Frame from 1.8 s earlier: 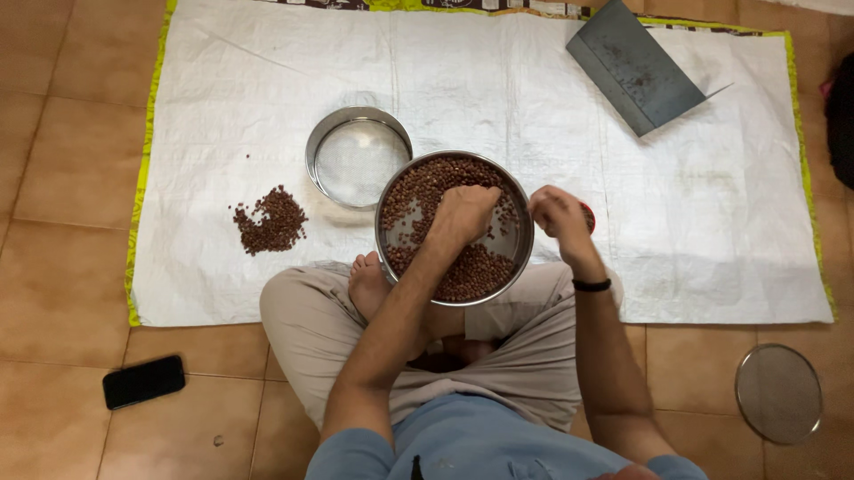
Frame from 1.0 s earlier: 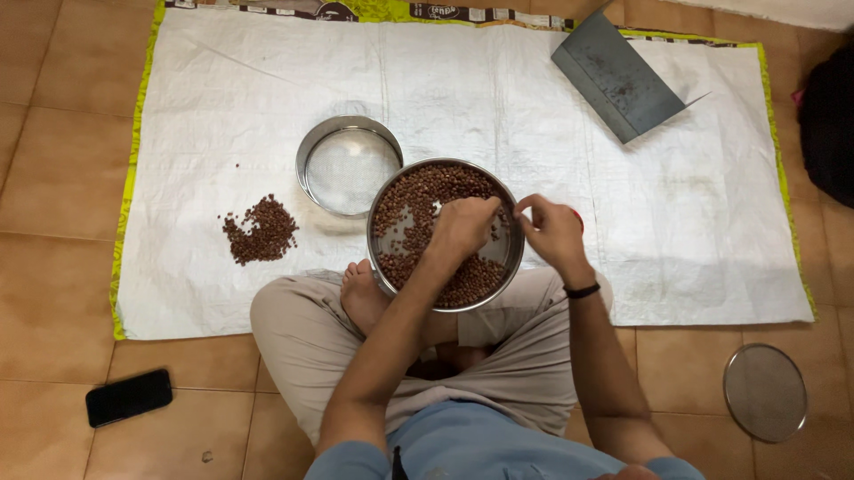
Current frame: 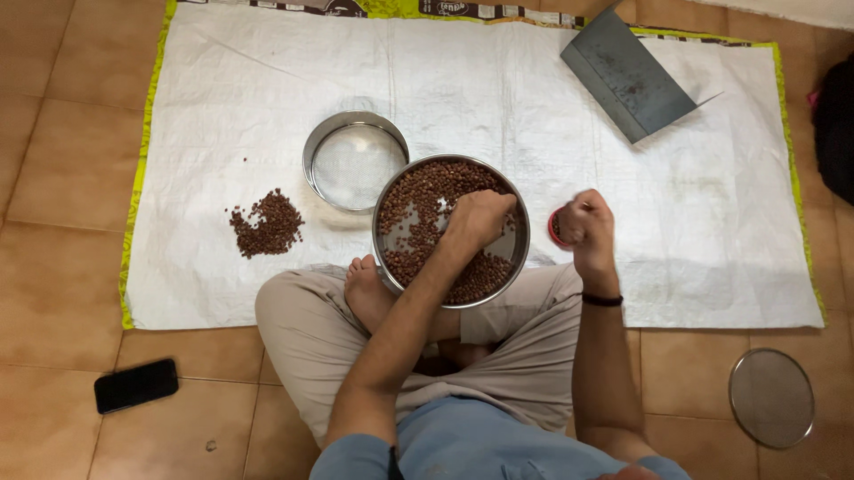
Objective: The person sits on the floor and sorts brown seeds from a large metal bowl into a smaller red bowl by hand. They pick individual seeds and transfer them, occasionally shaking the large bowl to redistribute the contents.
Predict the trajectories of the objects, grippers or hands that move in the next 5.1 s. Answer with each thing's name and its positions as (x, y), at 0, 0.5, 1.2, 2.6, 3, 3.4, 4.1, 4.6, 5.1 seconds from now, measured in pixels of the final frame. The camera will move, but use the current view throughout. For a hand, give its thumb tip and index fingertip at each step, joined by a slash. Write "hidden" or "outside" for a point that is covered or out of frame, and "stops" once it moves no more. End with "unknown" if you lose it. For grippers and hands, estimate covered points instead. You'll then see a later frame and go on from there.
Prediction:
left hand: (499, 213)/(508, 208) (500, 210)/(504, 203) (429, 273)/(427, 281) (503, 349)/(538, 358) (511, 351)/(538, 357) (530, 353)/(536, 379) (588, 436)/(588, 435) (484, 338)/(476, 333) (479, 334)/(467, 330)
right hand: (568, 210)/(568, 211) (557, 259)/(552, 268) (518, 228)/(523, 224) (516, 415)/(529, 415) (522, 428)/(532, 429) (562, 401)/(565, 403) (533, 354)/(524, 360) (651, 218)/(638, 232) (624, 212)/(609, 224)

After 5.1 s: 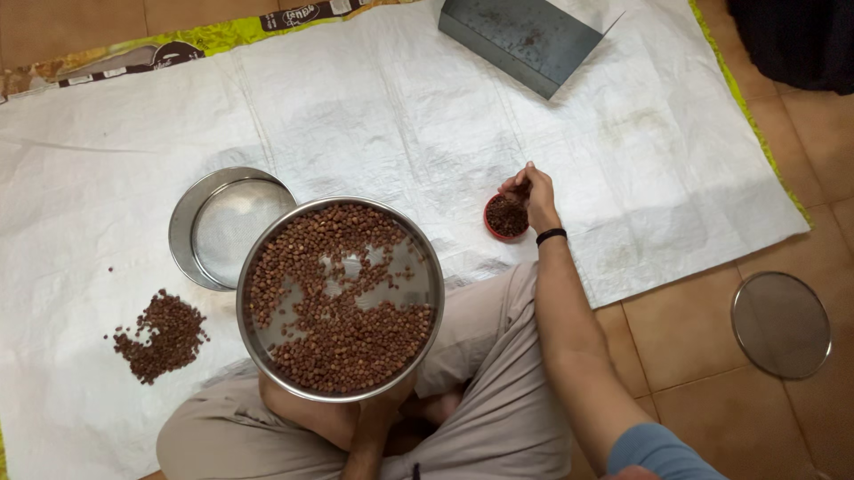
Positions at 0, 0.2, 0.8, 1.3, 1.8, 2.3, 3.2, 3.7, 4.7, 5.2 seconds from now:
left hand: (414, 343)/(403, 341) (414, 343)/(403, 341) (415, 341)/(403, 341) (415, 339)/(402, 339) (410, 342)/(398, 338) (412, 346)/(403, 338) (410, 345)/(402, 335) (409, 340)/(401, 337) (426, 317)/(422, 323) (455, 409)/(453, 390)
right hand: (533, 162)/(521, 181) (527, 159)/(512, 175) (541, 208)/(540, 202) (538, 217)/(541, 212) (496, 190)/(498, 184) (478, 191)/(477, 191) (478, 208)/(476, 209) (468, 204)/(473, 208) (504, 214)/(506, 210) (418, 252)/(379, 243)

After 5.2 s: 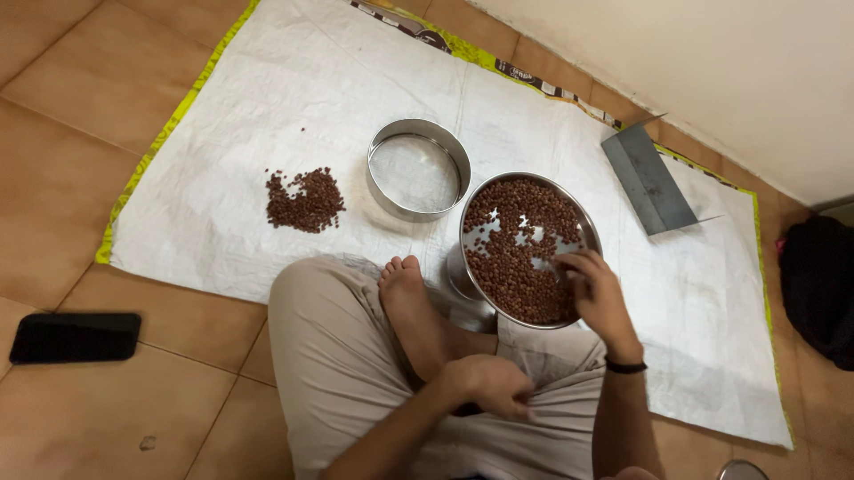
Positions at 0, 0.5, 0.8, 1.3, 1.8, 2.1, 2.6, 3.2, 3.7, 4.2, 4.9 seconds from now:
large round steel bowl: (530, 251) (541, 251) (540, 260) (539, 266) (541, 264) (543, 266) (542, 267) (523, 272) (540, 355) (535, 383) (531, 323)
left hand: (528, 417)/(519, 404) (491, 228)/(495, 229) (496, 232)/(498, 231) (491, 206)/(488, 199) (491, 206)/(489, 201) (493, 206)/(491, 202) (493, 201)/(488, 205) (465, 213)/(473, 200) (465, 314)/(463, 283) (463, 344)/(462, 318) (439, 302)/(444, 273)
right hand: (578, 279)/(557, 255) (565, 273)/(557, 249) (558, 268)/(552, 243) (527, 275)/(513, 251) (506, 267)/(491, 258) (504, 271)/(492, 241) (598, 261)/(596, 249) (598, 291)/(584, 266) (629, 359)/(608, 322) (624, 387)/(606, 348) (616, 361)/(601, 324)

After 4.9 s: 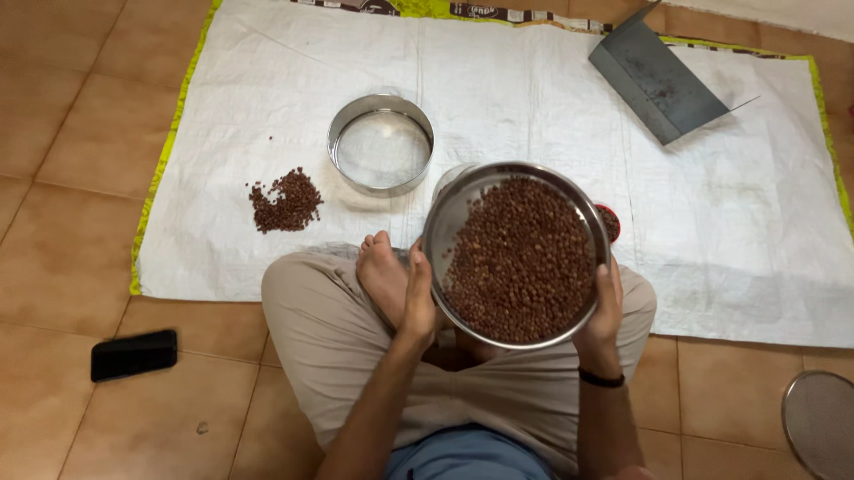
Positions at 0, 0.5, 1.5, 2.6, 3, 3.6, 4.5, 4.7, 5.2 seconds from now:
large round steel bowl: (516, 255) (504, 116) (487, 78) (497, 65) (501, 66) (502, 81) (526, 124) (530, 130) (464, 59)
left hand: (416, 255)/(427, 232) (413, 141)/(441, 127) (406, 122)/(417, 107) (409, 118)/(421, 101) (407, 115)/(424, 96) (408, 126)/(415, 103) (425, 128)/(439, 112) (427, 133)/(444, 123) (400, 128)/(397, 119)
right hand: (603, 268)/(586, 237) (595, 141)/(565, 119) (557, 117)/(538, 93) (562, 118)/(545, 86) (565, 119)/(544, 90) (565, 124)/(553, 99) (600, 154)/(605, 118) (605, 154)/(607, 120) (531, 128)/(518, 116)

